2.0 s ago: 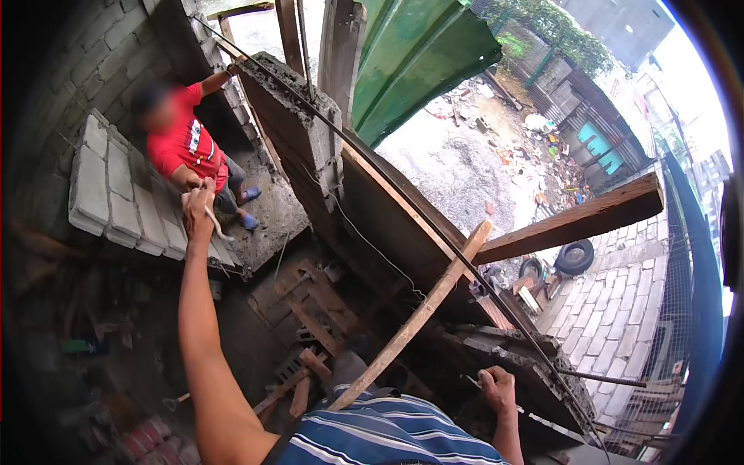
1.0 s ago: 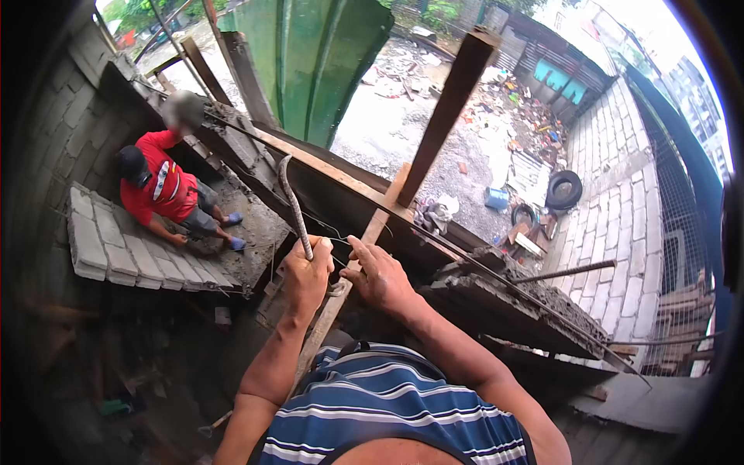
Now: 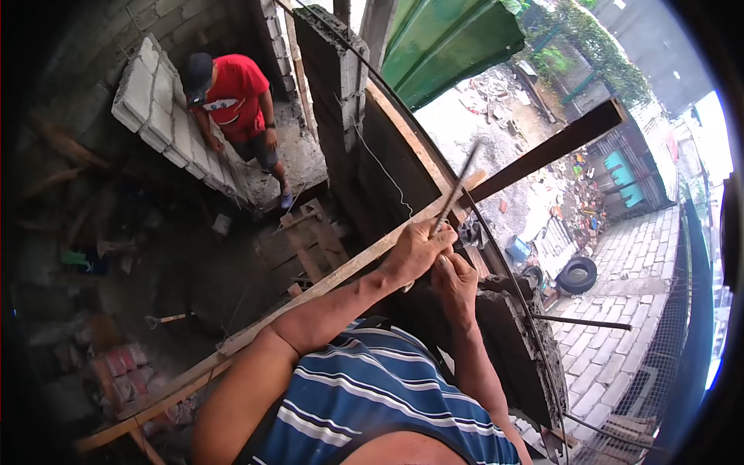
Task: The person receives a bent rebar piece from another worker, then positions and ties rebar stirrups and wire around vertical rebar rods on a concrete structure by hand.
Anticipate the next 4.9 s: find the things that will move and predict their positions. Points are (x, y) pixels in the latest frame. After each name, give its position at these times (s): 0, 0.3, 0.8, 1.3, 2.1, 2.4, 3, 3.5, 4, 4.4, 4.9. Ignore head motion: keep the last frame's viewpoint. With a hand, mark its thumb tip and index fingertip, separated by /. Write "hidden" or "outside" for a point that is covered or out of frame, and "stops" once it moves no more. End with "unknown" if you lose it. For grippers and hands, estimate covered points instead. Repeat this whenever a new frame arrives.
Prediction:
bent rebar hook tool with loop handle: (444, 213) (435, 218) (425, 198) (446, 178) (386, 99) (379, 85) (400, 77) (394, 106) (391, 123) (375, 129) (372, 110)
short piece of tie wire: (447, 224) (453, 232) (421, 182) (416, 216) (368, 115) (328, 70) (316, 40) hidden hidden hidden hidden
left hand: (455, 232)/(451, 241) (425, 192)/(463, 214) (423, 188)/(429, 190) (412, 192)/(414, 191) (370, 122)/(378, 131) (327, 71)/(335, 76) (322, 39)/(320, 35) (339, 27)/(343, 27) (342, 26)/(348, 26) (341, 33)/(348, 32) (341, 25)/(345, 25)
right hand: (439, 255)/(433, 263) (453, 245)/(441, 249) (401, 276)/(402, 272) (422, 224)/(411, 232) (370, 131)/(367, 144) (383, 91)/(381, 103) (406, 87)/(405, 103) (407, 126)/(400, 131) (403, 146)/(397, 151) (388, 152)/(382, 158) (377, 123)/(365, 128)

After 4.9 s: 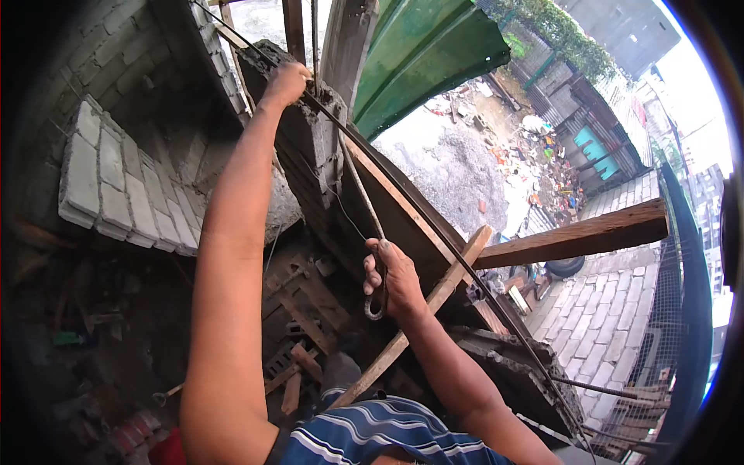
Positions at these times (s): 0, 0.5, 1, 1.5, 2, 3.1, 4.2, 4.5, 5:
bent rebar hook tool with loop handle: (374, 217) (371, 219) (391, 200) (393, 211) (384, 173) hidden (380, 134) (369, 100) (348, 78)
short piece of tie wire: hidden (287, 108) (303, 106) (317, 104) (315, 101) (313, 101) stops
left hand: (304, 73)/(308, 71) (279, 107)/(285, 110) (307, 136)/(308, 134) (316, 105)/(309, 106) (305, 94)/(305, 98) (308, 104)/(303, 105) (312, 102)/(302, 103) (307, 101)/(301, 100) (304, 102)/(300, 99)
right hand: (385, 239)/(368, 242) (399, 261)/(381, 269) (414, 254)/(393, 261) (413, 259)/(394, 266) (395, 191)/(381, 201) unknown

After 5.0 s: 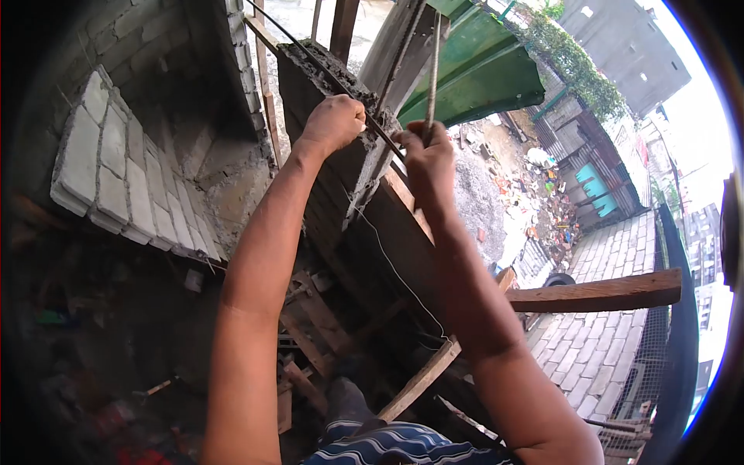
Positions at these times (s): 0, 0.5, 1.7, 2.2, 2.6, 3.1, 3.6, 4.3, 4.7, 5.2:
bent rebar hook tool with loop handle: (430, 110) (399, 87) (401, 99) (480, 123) (486, 197) (469, 195) (488, 195) (437, 131) (412, 123) (398, 98)
left hand: (363, 122)/(357, 118) (360, 122)/(360, 116) (365, 122)/(365, 115) (367, 122)/(358, 124) (362, 126)/(362, 127) (366, 129)/(362, 129) (369, 131)/(366, 131) (363, 117)/(352, 118) (360, 121)/(361, 115) (352, 115)/(361, 116)
right hand: (408, 129)/(410, 126) (389, 111)/(395, 107) (398, 114)/(397, 110) (486, 146)/(489, 127) (512, 238)/(512, 210) (490, 226)/(488, 200) (502, 231)/(497, 203) (420, 131)/(418, 127) (395, 126)/(393, 122) (378, 113)/(391, 110)

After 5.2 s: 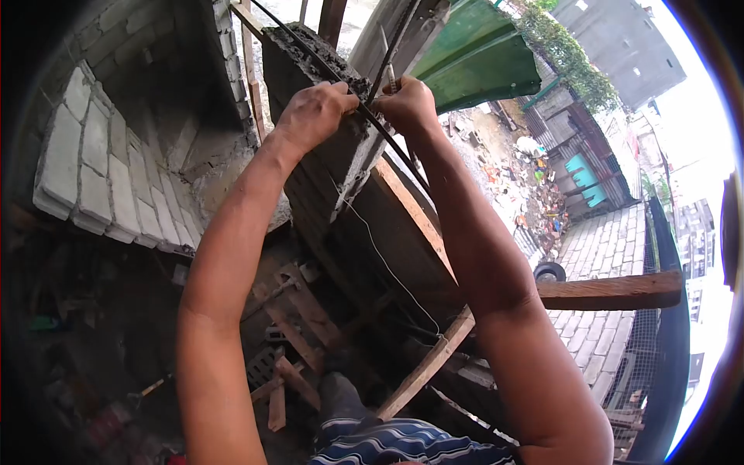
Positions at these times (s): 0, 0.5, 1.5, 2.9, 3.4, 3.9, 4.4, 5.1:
bent rebar hook tool with loop handle: (393, 84) (387, 69) (392, 67) (460, 218) (434, 194) (443, 203) (445, 204) (485, 161)
left hand: (343, 102)/(352, 103) (358, 111)/(353, 109) (351, 105)/(346, 90) (348, 111)/(352, 92) (340, 102)/(345, 91) (348, 96)/(359, 83) (338, 97)/(352, 93) (345, 78)/(355, 76)
right hand: (371, 100)/(384, 97) (381, 94)/(385, 87) (381, 81)/(380, 78) (476, 257)/(477, 212) (449, 233)/(443, 192) (455, 230)/(450, 185) (460, 237)/(452, 198) (499, 196)/(476, 150)

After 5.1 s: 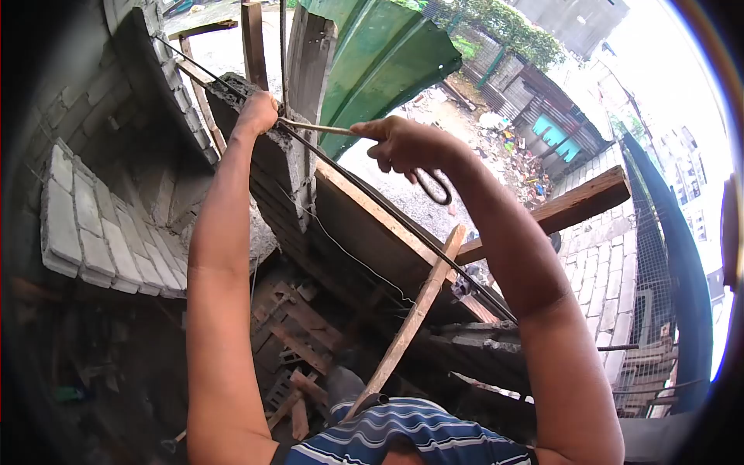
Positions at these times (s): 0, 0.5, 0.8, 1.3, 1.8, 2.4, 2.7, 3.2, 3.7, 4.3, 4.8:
bent rebar hook tool with loop handle: (356, 133) (297, 199) (293, 198) (281, 215) (275, 216) (264, 226) (263, 228) (242, 227) (225, 232) (231, 232) (216, 230)
left hand: (266, 108)/(274, 104) (272, 112)/(275, 105) (267, 111)/(270, 104) (270, 121)/(269, 102) (287, 302)/(245, 245) (267, 267)/(260, 247) (263, 263)/(258, 247) (236, 265)/(227, 241) (213, 270)/(211, 235) (175, 262)/(177, 252) (154, 262)/(168, 261)
right hand: (372, 153)/(352, 128) (295, 234)/(306, 204) (294, 234)/(300, 200) (266, 226)/(284, 204) (263, 238)/(270, 211) (274, 119)/(273, 121) (273, 120)/(273, 121) (272, 116)/(280, 117) stops

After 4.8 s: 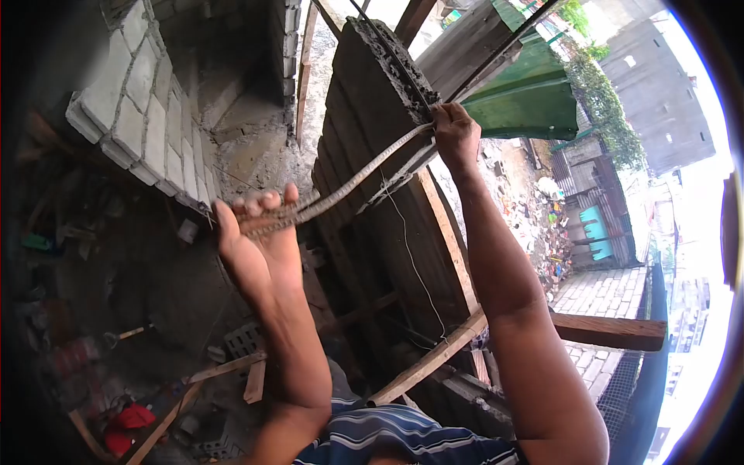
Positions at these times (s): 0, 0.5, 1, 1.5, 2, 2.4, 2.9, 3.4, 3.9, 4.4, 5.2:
bent rebar hook tool with loop handle: (329, 201) (363, 218) (342, 203) (367, 223) (318, 164) (330, 196) (316, 187) (347, 212) (314, 143) (318, 162) (348, 199)
left hand: (218, 198)/(241, 207) (300, 263)/(285, 236) (282, 236)/(273, 216) (322, 261)/(297, 245) (267, 197)/(268, 207) (320, 286)/(329, 287) (290, 261)/(289, 208) (331, 257)/(327, 236) (266, 189)/(261, 173) (276, 214)/(277, 200) (332, 232)/(355, 223)
right hand: (436, 105)/(438, 111) (434, 103)/(437, 107) (436, 105)/(438, 109) (439, 105)/(442, 112) (440, 110)/(445, 118) (438, 115)/(442, 122) (437, 113)/(441, 118) (437, 119)/(439, 122) (438, 120)/(439, 122) (443, 118)/(441, 119) (437, 121)/(436, 122)

